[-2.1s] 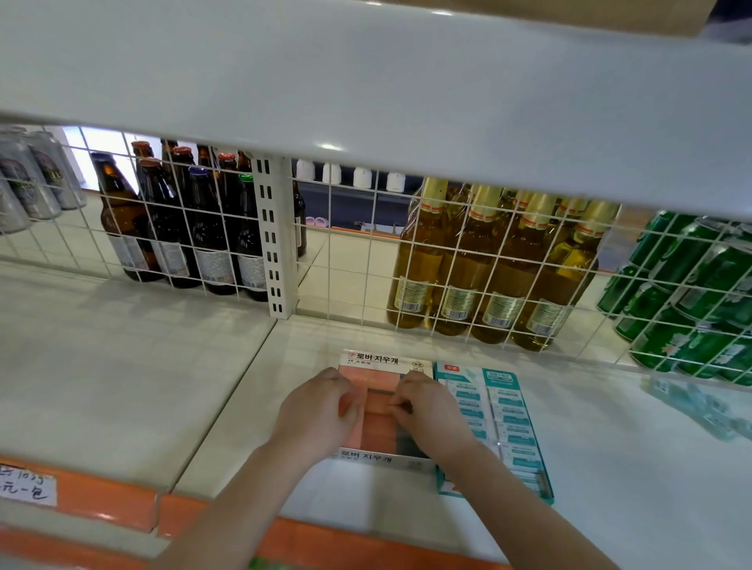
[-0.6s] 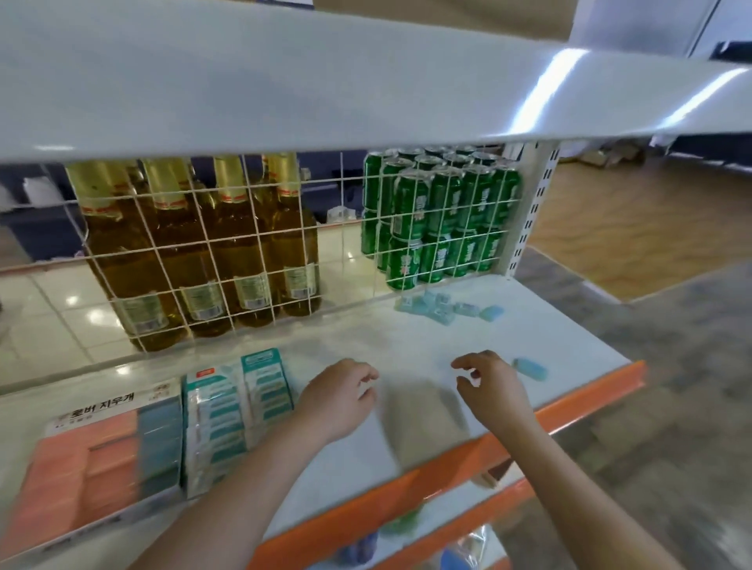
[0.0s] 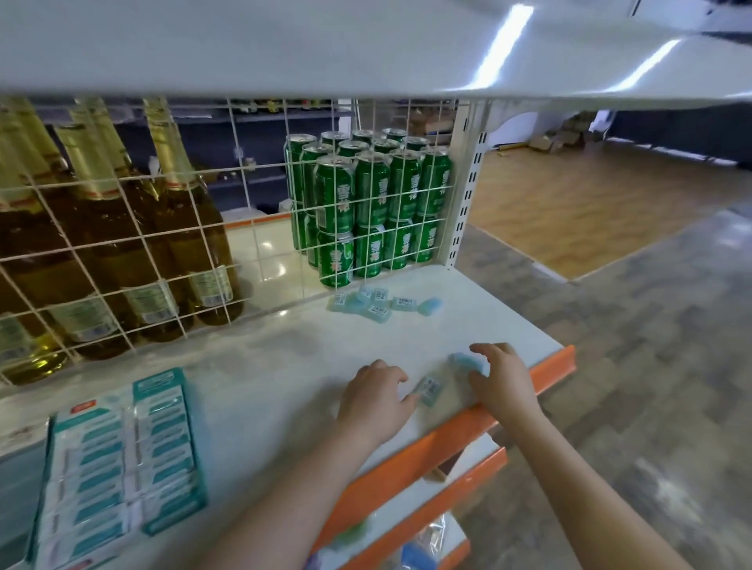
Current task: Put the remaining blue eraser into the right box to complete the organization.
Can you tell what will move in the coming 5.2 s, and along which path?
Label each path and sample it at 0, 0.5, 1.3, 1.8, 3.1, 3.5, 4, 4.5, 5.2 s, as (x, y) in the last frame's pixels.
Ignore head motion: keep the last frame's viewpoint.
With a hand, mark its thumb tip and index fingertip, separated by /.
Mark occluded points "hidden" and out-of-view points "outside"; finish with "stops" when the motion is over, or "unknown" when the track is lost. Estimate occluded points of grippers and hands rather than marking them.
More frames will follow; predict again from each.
light blue eraser: (428, 390) (427, 385) (298, 376) (234, 392) (187, 410) (179, 419) (202, 416) (198, 427) (182, 435)
light blue eraser: (466, 362) (464, 364) (349, 367) (294, 384) (250, 403) (276, 412) (270, 421) (251, 415) (237, 422)
left hand: (415, 387)/(404, 369) (426, 385)/(417, 375) (282, 368)/(291, 354) (233, 397)/(234, 370) (180, 408)/(179, 387) (183, 399)/(185, 392) (204, 423)/(203, 397) (192, 424)/(199, 403) (167, 436)/(182, 407)
right hand: (477, 369)/(471, 344) (479, 371)/(476, 355) (370, 366)/(359, 353) (306, 394)/(298, 366) (270, 416)/(257, 391) (277, 400)/(264, 378) (269, 434)/(260, 416) (252, 438)/(243, 402) (244, 440)/(242, 410)

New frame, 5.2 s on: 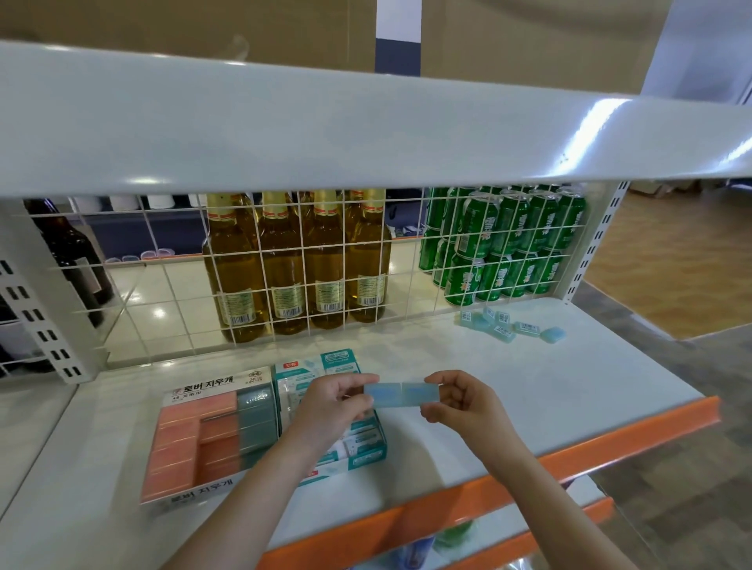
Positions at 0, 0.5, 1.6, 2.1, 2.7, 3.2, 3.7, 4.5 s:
light blue eraser: (383, 395) (363, 395) (183, 422) (183, 427) (236, 441) (260, 438) stops
light blue eraser: (421, 394) (405, 397) (252, 394) stops
left hand: (372, 393)/(384, 374) (354, 396)/(364, 377) (162, 428)/(178, 406) (162, 430)/(178, 408) (219, 438)/(230, 421) (246, 430)/(254, 431) (250, 430)/(258, 418) (383, 376)/(386, 363)
right hand: (423, 410)/(423, 386) (407, 416)/(409, 391) (245, 393)/(249, 371) (246, 390)/(248, 373) (264, 381)/(258, 368) (288, 382)/(275, 377) (299, 382)/(286, 376) (456, 379)/(444, 373)

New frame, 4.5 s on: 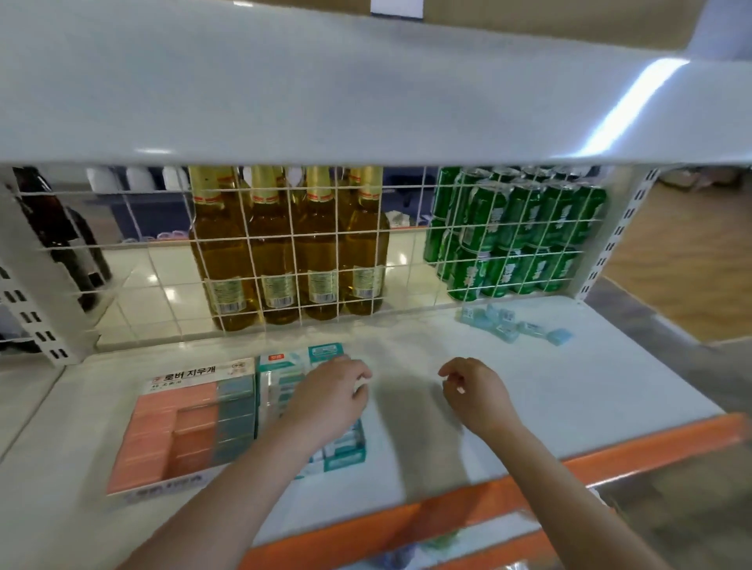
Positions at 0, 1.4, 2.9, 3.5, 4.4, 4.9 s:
light blue eraser: (466, 315) (469, 313) (428, 369) (411, 370) (333, 369) (224, 400)
light blue eraser: (505, 331) (515, 344) (468, 363) (457, 371) (390, 371) (307, 377)
left hand: (370, 374)/(376, 361) (478, 329)/(469, 313) (422, 371)/(428, 355) (407, 374)/(414, 351) (335, 373)/(336, 350) (227, 409)/(225, 389)
right hand: (450, 381)/(438, 373) (525, 351)/(525, 359) (481, 367)/(478, 359) (473, 377)/(467, 360) (409, 377)/(396, 363) (321, 367)/(311, 358)

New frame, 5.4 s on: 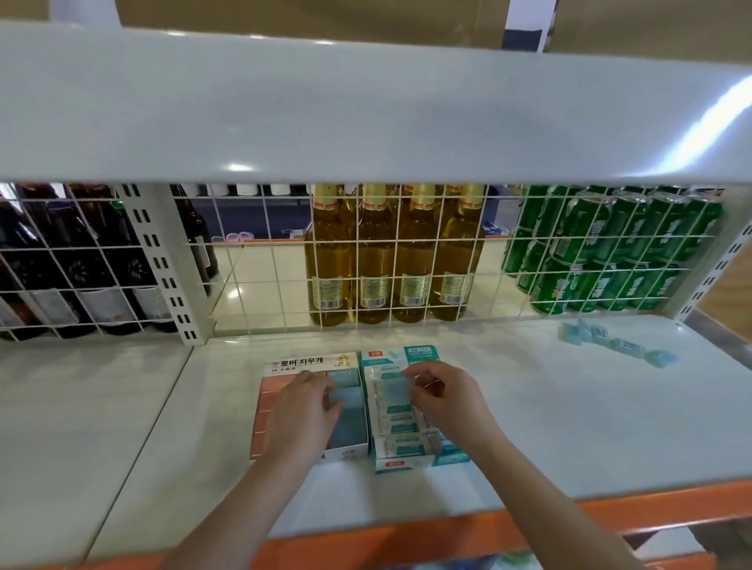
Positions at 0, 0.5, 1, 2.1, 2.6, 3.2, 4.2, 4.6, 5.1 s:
light blue eraser: (397, 385) (391, 387) (346, 412) stops
light blue eraser: (571, 334) (571, 334) (571, 334) (571, 334) (571, 334) (571, 334) (572, 337) (564, 363) (558, 389)
light blue eraser: (629, 348) (629, 348) (629, 348) (629, 348) (629, 348) (629, 348) (626, 352) (616, 375) (592, 391)
left hand: (343, 389)/(339, 372) (346, 389)/(342, 371) (307, 385)/(314, 374) (339, 401)/(344, 393) (429, 366)/(432, 360) (565, 367)/(562, 357) (583, 349)/(574, 330) (574, 368)/(555, 366) (567, 393)/(557, 385)
right hand: (409, 380)/(400, 370) (399, 386)/(391, 368) (350, 407)/(344, 383) (379, 397)/(372, 390) (517, 388)/(505, 381) (643, 383)/(629, 369) (635, 359)/(630, 352) (629, 377)/(624, 380) (602, 390)/(591, 380)

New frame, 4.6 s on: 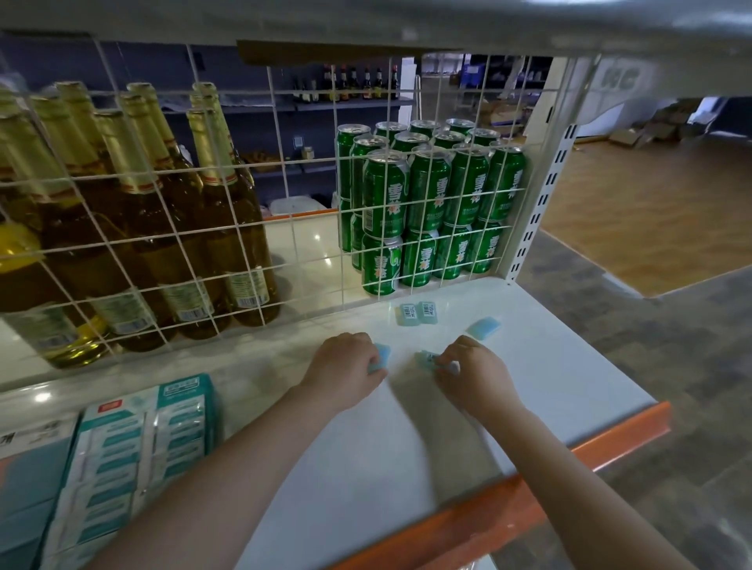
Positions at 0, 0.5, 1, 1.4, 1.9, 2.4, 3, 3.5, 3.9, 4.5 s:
light blue eraser: (380, 357) (363, 395) (333, 390) (299, 391) (280, 410) (275, 416) (256, 436) (275, 422) (263, 424) (205, 428)
light blue eraser: (432, 361) (405, 387) (391, 385) (355, 387) (332, 401) (322, 416) (307, 425) (315, 423) (311, 420) (269, 417)
left hand: (385, 363)/(370, 363) (369, 400)/(359, 392) (318, 391)/(328, 378) (286, 386)/(292, 378) (272, 412)/(276, 402) (257, 417)/(267, 386) (257, 421)/(262, 392) (264, 428)/(269, 390) (252, 418)/(262, 399) (198, 443)/(206, 401)
right hand: (441, 362)/(441, 363) (411, 385)/(405, 373) (417, 382)/(400, 375) (375, 389)/(362, 377) (355, 404)/(340, 389) (346, 413)/(326, 400) (332, 421)/(309, 411) (343, 420)/(319, 407) (336, 415)/(319, 401) (297, 423)/(276, 406)

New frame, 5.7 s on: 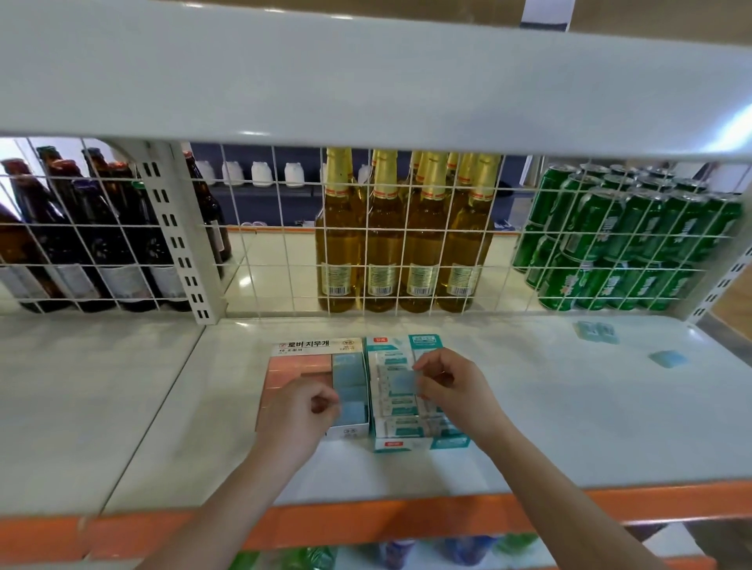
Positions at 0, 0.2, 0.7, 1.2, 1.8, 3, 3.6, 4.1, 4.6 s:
light blue eraser: (404, 382) (404, 383) (402, 383) (352, 396) (313, 416) (318, 419) (310, 418) stops
left hand: (338, 407)/(346, 404) (339, 401)/(342, 397) (341, 392)/(345, 394) (276, 400)/(284, 385) (278, 398)/(287, 387) (277, 400)/(285, 391) (277, 398)/(285, 391) (283, 398)/(285, 392) (282, 404)/(285, 402)
right hand: (418, 374)/(414, 369) (416, 375)/(414, 371) (413, 372)/(409, 368) (360, 383)/(360, 379) (316, 397)/(315, 398) (316, 420)/(320, 411) (306, 407)/(314, 405) (313, 406)/(313, 401) (317, 397)/(306, 393)

